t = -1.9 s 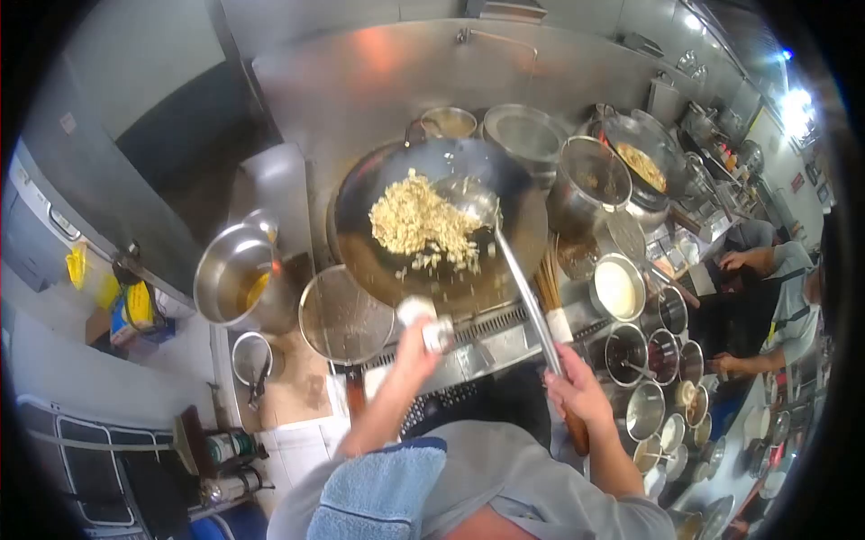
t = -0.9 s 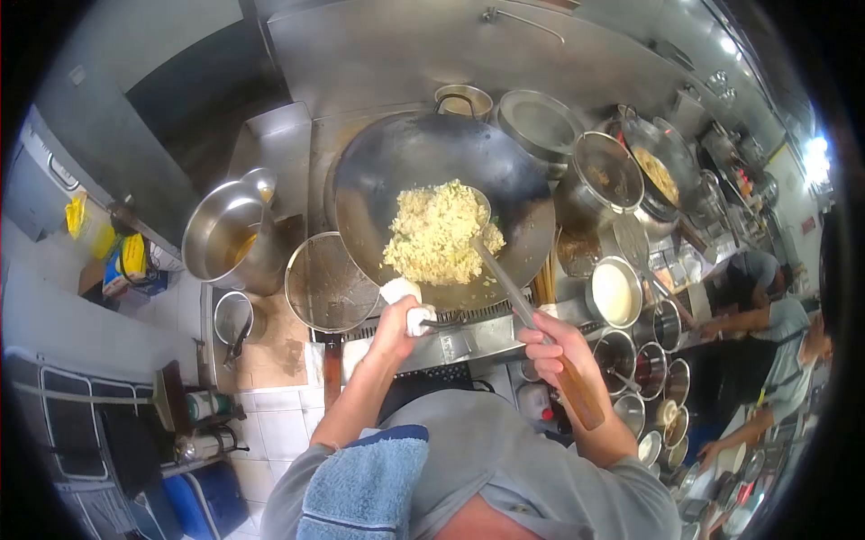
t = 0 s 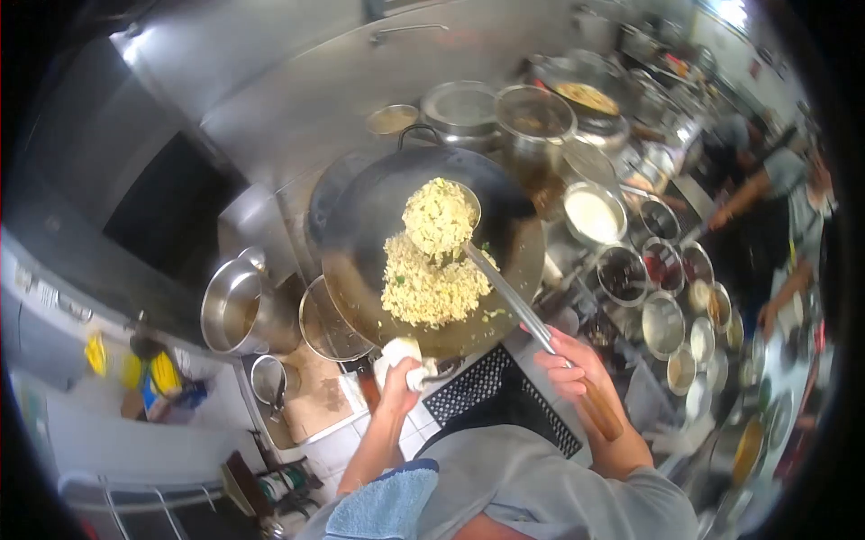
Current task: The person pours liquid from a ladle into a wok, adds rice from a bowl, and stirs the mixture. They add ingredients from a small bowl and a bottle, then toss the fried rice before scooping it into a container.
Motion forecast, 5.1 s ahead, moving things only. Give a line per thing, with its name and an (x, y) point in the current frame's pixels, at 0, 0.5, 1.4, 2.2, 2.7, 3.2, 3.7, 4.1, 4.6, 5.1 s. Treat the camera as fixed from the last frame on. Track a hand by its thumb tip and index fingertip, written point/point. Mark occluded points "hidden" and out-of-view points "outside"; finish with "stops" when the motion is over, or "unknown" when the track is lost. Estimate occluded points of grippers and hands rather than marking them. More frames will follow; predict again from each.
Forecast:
large black wok: (432, 254) (554, 404) outside outside outside outside outside outside outside outside
metal ladle with wooden handle: (511, 297) (576, 529) outside hidden hidden outside outside outside outside outside
small folded white cloth: (404, 362) (438, 474) outside outside outside outside outside outside outside outside
left hand: (415, 361)/(418, 358) (442, 478)/(443, 481) outside outside outside outside outside outside outside outside
right hand: (552, 343)/(529, 325) outside outside unknown

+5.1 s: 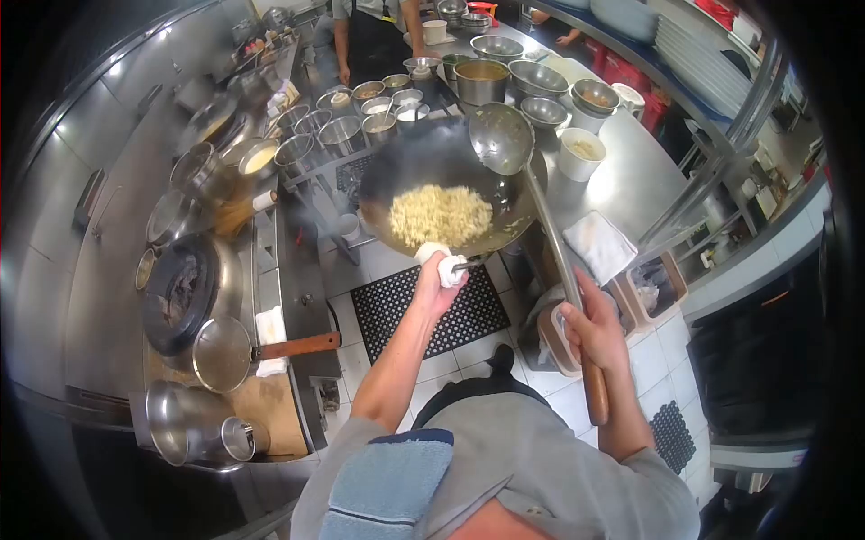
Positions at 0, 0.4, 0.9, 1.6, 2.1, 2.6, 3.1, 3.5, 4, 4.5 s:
large black wok: (450, 189) (441, 216) (443, 289) (516, 184) (479, 206) (439, 242) (451, 250) (461, 249) (457, 244) (467, 244)
metal ladle with wooden handle: (553, 240) (556, 244) (490, 338) (624, 207) (612, 199) (613, 196) (617, 191) (526, 278) (527, 273) (586, 267)
small folded white cloth: (441, 262) (425, 320) (420, 354) (473, 268) (438, 295) (411, 332) (413, 340) (421, 345) (409, 345) (428, 339)
left hand: (442, 265)/(447, 262) (431, 321)/(439, 316) (424, 350)/(429, 348) (481, 272)/(486, 267) (444, 293)/(447, 288) (414, 326)/(419, 324) (417, 341)/(424, 335) (427, 345)/(433, 343) (412, 334)/(420, 327) (429, 328)/(440, 323)
right hand: (569, 312)/(575, 273) (575, 304)/(577, 265) (515, 349)/(507, 342) (649, 245)/(635, 228) (608, 234)/(619, 213) (610, 234)/(624, 209) (610, 226)/(618, 206) (569, 330)/(553, 293) (554, 343)/(557, 295) (584, 345)/(595, 304)

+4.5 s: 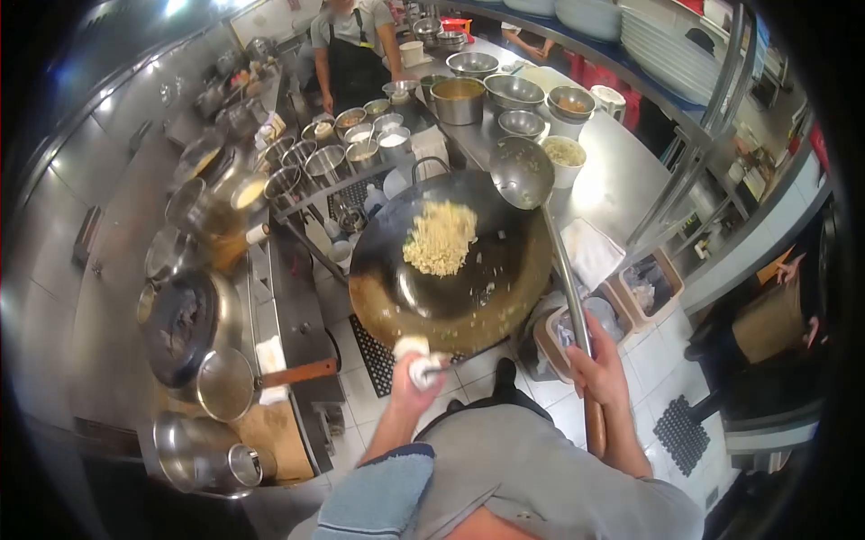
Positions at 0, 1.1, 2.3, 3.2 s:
large black wok: (450, 265) (436, 317) (426, 267) (411, 295)
metal ladle with wooden handle: (565, 277) (486, 356) (611, 180) (580, 212)
small folded white cloth: (419, 359) (418, 380) (403, 352) (390, 375)
left hand: (419, 348)/(430, 343) (423, 377)/(427, 374) (408, 348)/(411, 340) (393, 368)/(399, 364)
right hand: (569, 353)/(578, 312) (509, 364)/(495, 355) (611, 201)/(611, 186) (579, 260)/(589, 228)

